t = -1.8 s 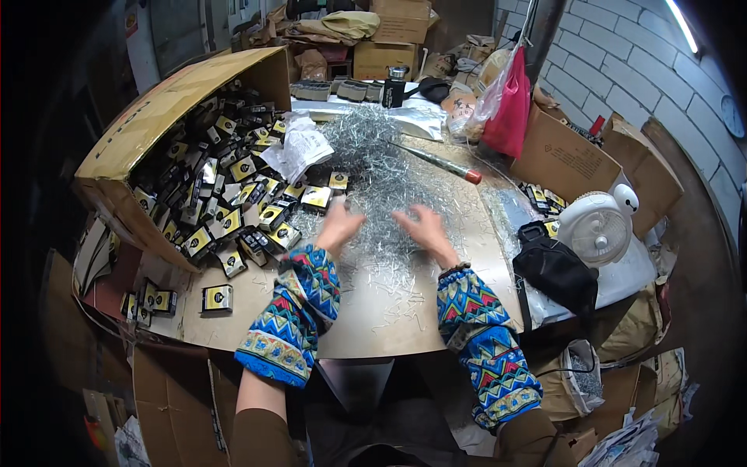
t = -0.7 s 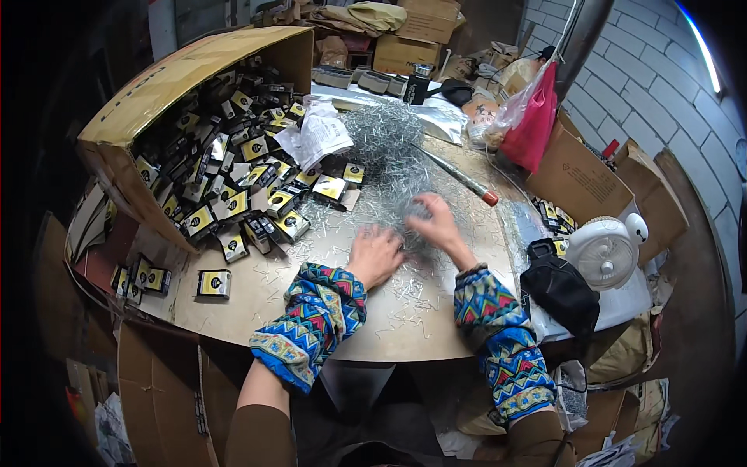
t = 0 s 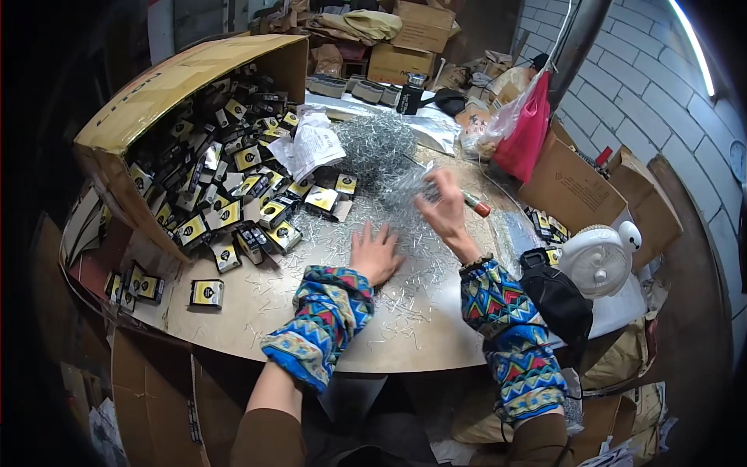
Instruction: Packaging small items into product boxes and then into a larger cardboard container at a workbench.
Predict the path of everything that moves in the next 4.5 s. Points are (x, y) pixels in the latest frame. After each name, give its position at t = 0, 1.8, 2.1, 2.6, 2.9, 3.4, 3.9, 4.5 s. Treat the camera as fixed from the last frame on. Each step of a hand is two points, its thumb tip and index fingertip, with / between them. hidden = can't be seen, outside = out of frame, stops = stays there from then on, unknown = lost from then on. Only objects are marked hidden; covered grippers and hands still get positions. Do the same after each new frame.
small black and yellow box: (207, 294) (207, 294) (219, 290) (214, 299) (219, 310) (323, 426) (352, 434) (341, 437)
tangled clump of metal paper clips: (411, 193) (411, 202) (433, 214) stops
left hand: (397, 256)/(392, 235) (363, 309)/(362, 279) (216, 298)/(210, 273) (224, 300)/(203, 279) (232, 318)/(204, 294) (322, 417)/(323, 410) (346, 424)/(342, 415) (349, 446)/(328, 416)
right hand: (427, 188)/(438, 175) (439, 209)/(438, 203) (424, 264)/(420, 262) (369, 320)/(366, 300) (365, 319)/(364, 295) (322, 333)/(312, 307) (356, 402)/(339, 390) (349, 427)/(346, 420)

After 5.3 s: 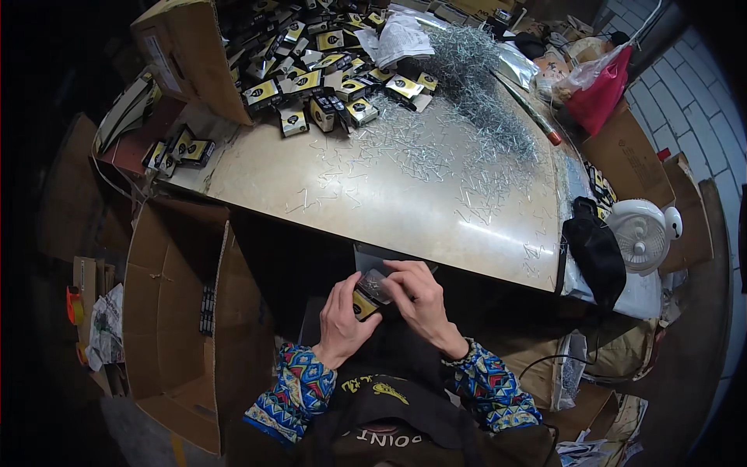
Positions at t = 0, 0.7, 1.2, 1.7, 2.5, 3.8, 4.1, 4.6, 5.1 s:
small black and yellow box: (366, 300) (366, 281) (368, 286) (368, 286) (207, 161) hidden (190, 156) stops
small black and yellow box: (303, 82) (303, 82) (303, 82) (303, 82) (303, 82) (303, 82) (307, 80) (319, 125) (333, 318)
left hand: (374, 313)/(358, 273) (380, 294)/(355, 255) (380, 292)/(360, 259) (379, 295)/(363, 266) (205, 151)/(193, 163) (216, 149)/(203, 133) (304, 108)/(317, 74) (323, 144)/(310, 115) (328, 300)/(329, 295)
right hand: (387, 282)/(390, 277) (393, 282)/(393, 264) (376, 289)/(375, 273) (378, 288)/(376, 276) (425, 210)/(422, 200) (425, 220)/(420, 213) (426, 202)/(422, 189) (432, 224)/(431, 207) (413, 202)/(423, 178)

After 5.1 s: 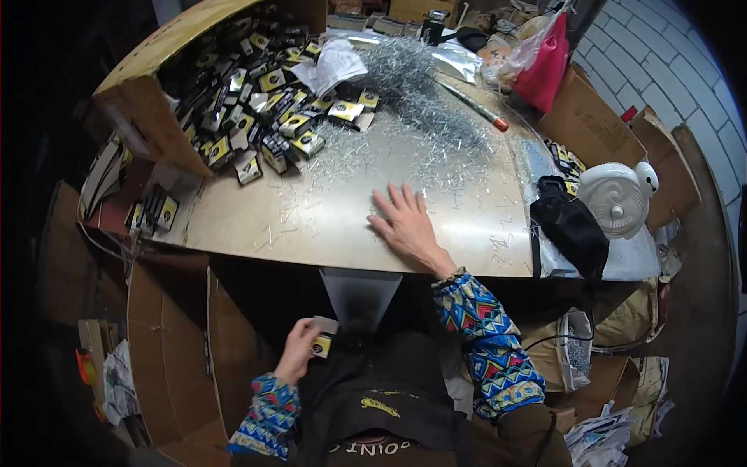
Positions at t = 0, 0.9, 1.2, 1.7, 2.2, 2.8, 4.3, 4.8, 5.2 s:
small black and yellow box: (321, 341) (355, 349) (348, 352) (345, 320) (346, 314) (348, 314) (353, 312) stops
left hand: (316, 326)/(317, 321) (371, 353)/(349, 331) (361, 365)/(339, 328) (363, 331)/(338, 301) (362, 326)/(336, 294) (362, 325)/(341, 295) (374, 318)/(342, 291) (375, 324)/(345, 297) (375, 316)/(346, 290)
right hand: (374, 219)/(381, 195) (366, 343)/(357, 333) (360, 345)/(356, 335) (363, 324)/(357, 303) (368, 299)/(370, 292) (363, 304)/(367, 298) (363, 302)/(360, 291) (363, 305)/(360, 299) (369, 312)/(358, 299)

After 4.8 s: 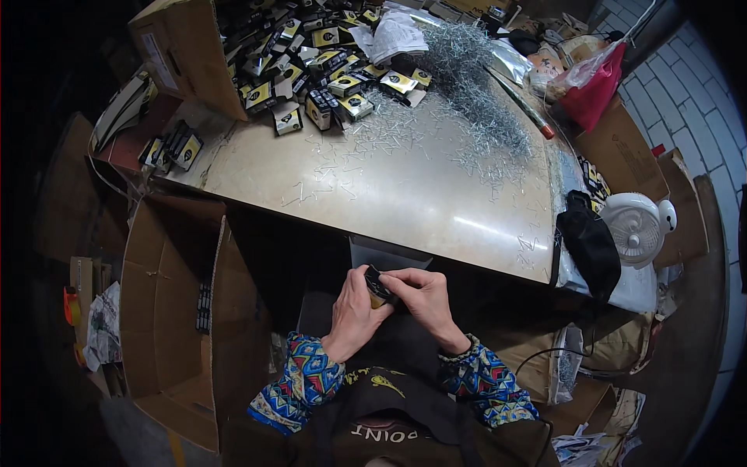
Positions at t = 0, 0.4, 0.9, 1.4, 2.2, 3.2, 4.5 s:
small black and yellow box: (378, 290) (377, 284) (292, 169) (256, 160) (204, 147) stops
small black and yellow box: (257, 96) (257, 96) (257, 96) (250, 93) (317, 299) (371, 325) (369, 280)
left hand: (391, 301)/(366, 268) (395, 293)/(369, 261) (288, 173)/(278, 155) (266, 115)/(273, 90) (302, 283)/(312, 279) (371, 323)/(367, 309) (382, 299)/(359, 254)
right hand: (386, 280)/(383, 273) (391, 288)/(384, 272) (416, 201)/(413, 186) (421, 178)/(420, 162) (436, 185)/(437, 165) (392, 289)/(381, 279) (395, 272)/(395, 259)

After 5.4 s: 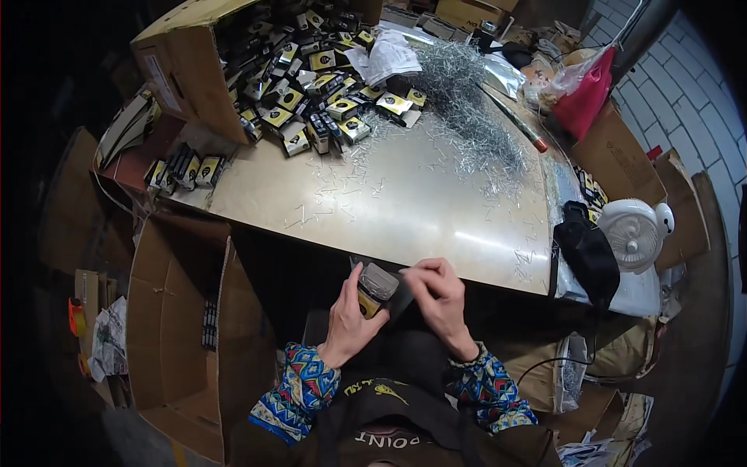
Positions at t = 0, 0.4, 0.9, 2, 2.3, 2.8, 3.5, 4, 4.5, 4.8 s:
small black and yellow box: (371, 294) (369, 294) (372, 296) (460, 236) (277, 175) (237, 180) (191, 189) stops
small black and yellow box: hidden hidden hidden hidden hidden hidden (314, 156) (348, 165) (340, 168) (340, 168)
left hand: (385, 310)/(359, 264) (389, 308)/(352, 260) (389, 309)/(364, 271) (389, 286)/(368, 254) (289, 172)/(279, 173) (208, 174)/(194, 156) (292, 169)/(300, 162) (339, 152)/(344, 136) (313, 149)/(329, 133) (303, 155)/(325, 133)
right hand: (406, 282)/(405, 269) (388, 301)/(393, 277) (385, 302)/(384, 283) (449, 256)/(448, 241) (431, 231)/(430, 218) (425, 231)/(422, 220) (448, 203)/(449, 186) (390, 168)/(398, 147) (407, 194)/(409, 171) (414, 218)/(411, 196)

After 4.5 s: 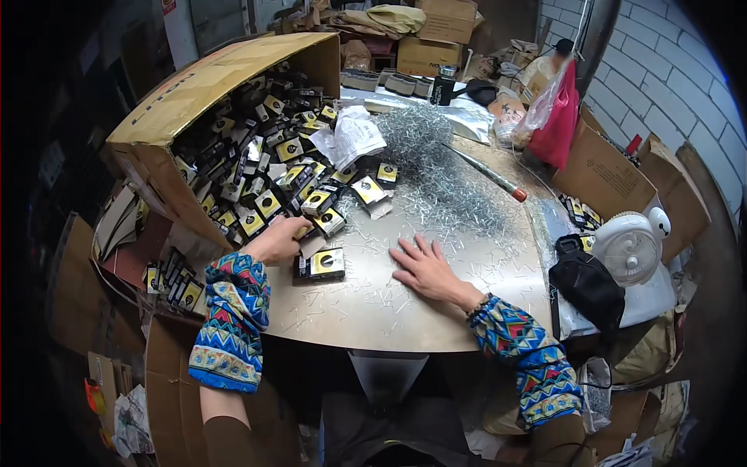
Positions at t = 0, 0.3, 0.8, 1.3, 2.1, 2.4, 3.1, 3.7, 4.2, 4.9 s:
small black and yellow box: (308, 239) (309, 243) (306, 312) (378, 419) (374, 421) (369, 414) (370, 402) (389, 386) (218, 300) (198, 288)
small black and yellow box: (320, 265) (320, 265) (320, 265) (320, 265) (320, 265) (320, 265) (320, 265) (320, 265) (320, 265) (340, 262)
left hand: (295, 246)/(308, 226) (288, 252)/(304, 225) (296, 289)/(309, 293) (379, 408)/(379, 402) (387, 423)/(369, 402) (387, 419)/(360, 389) (389, 396)/(365, 377) (408, 394)/(380, 359) (235, 297)/(220, 287) (357, 270)/(335, 262)
right hand: (395, 276)/(392, 251) (405, 298)/(399, 275) (398, 292)/(398, 268) (360, 330)/(356, 308) (383, 428)/(372, 413) (389, 403)/(386, 397) (384, 395)/(381, 382) (421, 365)/(414, 358) (401, 310)/(396, 299) (349, 219)/(351, 206)

